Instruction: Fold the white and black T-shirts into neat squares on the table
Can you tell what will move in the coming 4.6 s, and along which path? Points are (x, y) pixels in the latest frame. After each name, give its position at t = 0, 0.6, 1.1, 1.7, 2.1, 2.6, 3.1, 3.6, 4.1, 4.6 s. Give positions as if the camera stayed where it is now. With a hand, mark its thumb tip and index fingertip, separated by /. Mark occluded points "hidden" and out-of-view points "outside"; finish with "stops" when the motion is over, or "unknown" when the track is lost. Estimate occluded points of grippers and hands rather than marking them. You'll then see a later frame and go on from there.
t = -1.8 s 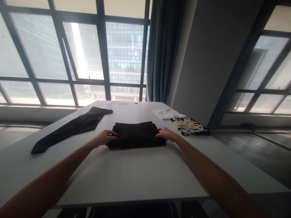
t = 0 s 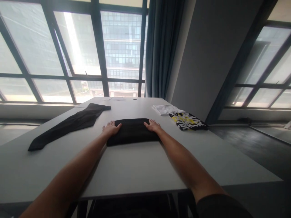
plain black T-shirt: (133, 131) (134, 131) (134, 131) (137, 121) (146, 106) (161, 99) (170, 104) (168, 106) stops
black Nike T-shirt: (75, 122) (75, 122) (75, 122) (75, 122) (75, 122) (75, 122) (75, 122) (75, 122) (73, 127) (126, 136)
left hand: (121, 123)/(114, 120) (131, 134)/(128, 127) (114, 133)/(114, 128) (118, 122)/(116, 121) (121, 120)/(119, 117) (121, 120)/(119, 117) (121, 120)/(119, 117) (112, 120)/(109, 118) (93, 119)/(90, 121) (130, 126)/(131, 124)
right hand: (144, 122)/(150, 120) (143, 125)/(148, 121) (148, 125)/(153, 124) (150, 111)/(151, 108) (155, 97)/(156, 93) (168, 89)/(171, 86) (157, 108)/(161, 107) (145, 121)/(146, 118) (146, 123)/(147, 120) (145, 120)/(144, 120)

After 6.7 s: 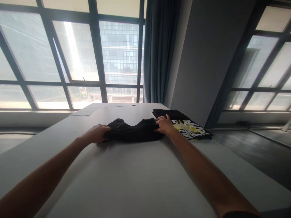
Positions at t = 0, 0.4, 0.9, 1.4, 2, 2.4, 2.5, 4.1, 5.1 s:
black Nike T-shirt: (133, 132) (129, 149) (126, 148) (124, 149) (120, 154) (123, 154) (124, 154) (128, 154) (129, 147)
left hand: (109, 138)/(110, 135) (112, 143)/(113, 144) (103, 140)/(99, 133) (107, 157)/(112, 142) (98, 145)/(99, 138) (93, 142)/(92, 138) (93, 146)/(90, 141) (121, 123)/(118, 122) (117, 125)/(115, 122)
right hand: (154, 130)/(156, 125) (161, 131)/(166, 135) (170, 138)/(168, 138) (160, 142)/(159, 138) (154, 140)/(153, 135) (158, 139)/(164, 134) (160, 139)/(166, 133) (152, 131)/(154, 128) (155, 131)/(158, 126)

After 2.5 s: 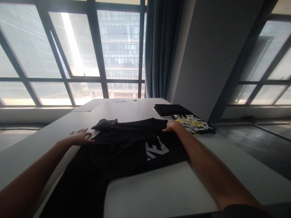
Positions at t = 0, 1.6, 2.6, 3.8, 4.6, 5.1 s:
black Nike T-shirt: (126, 148) (131, 146) (132, 139) (123, 129) stops
left hand: (95, 140)/(93, 136) (122, 118)/(119, 117) (119, 120)/(117, 117) (112, 124)/(107, 121) (99, 147)/(99, 132) (72, 151)/(86, 140)
right hand: (161, 133)/(168, 128) (153, 126)/(156, 123) (157, 125)/(159, 121) (153, 129)/(153, 124) (166, 134)/(167, 133) (176, 137)/(168, 135)

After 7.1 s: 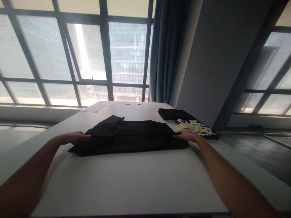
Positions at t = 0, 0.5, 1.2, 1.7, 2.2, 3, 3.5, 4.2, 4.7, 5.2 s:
black Nike T-shirt: (130, 136) (131, 137) (131, 135) (131, 131) (132, 132) (133, 131) (133, 134) stops
left hand: (92, 137)/(87, 141) (93, 138)/(89, 140) (101, 141)/(99, 131) (98, 137)/(91, 138) (93, 136)/(89, 137) (91, 133)/(93, 130) (92, 143)/(95, 137) (104, 141)/(105, 139) (97, 129)/(96, 130) (108, 138)/(107, 131)
right hand: (171, 137)/(175, 139) (177, 139)/(180, 141) (164, 137)/(164, 132) (163, 133)/(164, 131) (171, 133)/(174, 133) (178, 132)/(176, 129) (179, 139)/(177, 132) (169, 136)/(167, 129) (165, 137)/(163, 134) (164, 137)/(164, 134)

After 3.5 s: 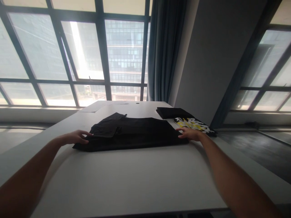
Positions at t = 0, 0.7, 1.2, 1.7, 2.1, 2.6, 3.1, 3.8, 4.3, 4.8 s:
black Nike T-shirt: (131, 133) (132, 134) (131, 134) (131, 134) (131, 134) (131, 133) (131, 136) (133, 144) (133, 144) (137, 146)
left hand: (90, 143)/(93, 137) (102, 142)/(103, 139) (95, 129)/(94, 130) (106, 138)/(106, 131) (94, 131)/(93, 129) (84, 143)/(77, 144) unknown
right hand: (177, 137)/(175, 131) (167, 134)/(165, 128) (164, 135)/(162, 132) (163, 136)/(162, 132) (162, 137)/(163, 133) (162, 136)/(164, 133) (164, 138)/(164, 134) (167, 133)/(169, 131) (165, 132)/(166, 129) (167, 129)/(169, 127)

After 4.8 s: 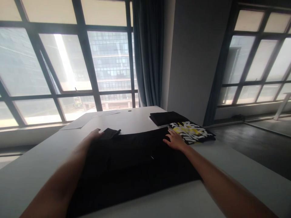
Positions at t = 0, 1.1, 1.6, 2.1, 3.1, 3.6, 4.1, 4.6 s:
black Nike T-shirt: (132, 165) (127, 168) (125, 172) (124, 172) (128, 171) (128, 171) (128, 170) (124, 160)
left hand: (104, 133)/(101, 131) (78, 168)/(87, 155) (71, 175)/(78, 172) (79, 165)/(77, 169) (82, 159)/(76, 151) (69, 181)/(76, 163) (88, 170)/(91, 158) (88, 167)/(87, 153)
right hand: (163, 140)/(166, 136) (166, 142)/(169, 129) (165, 143)/(155, 138) (164, 146)/(152, 141) (173, 155)/(177, 152) (172, 147)/(172, 145) (169, 143)/(167, 140) (160, 143)/(160, 141)

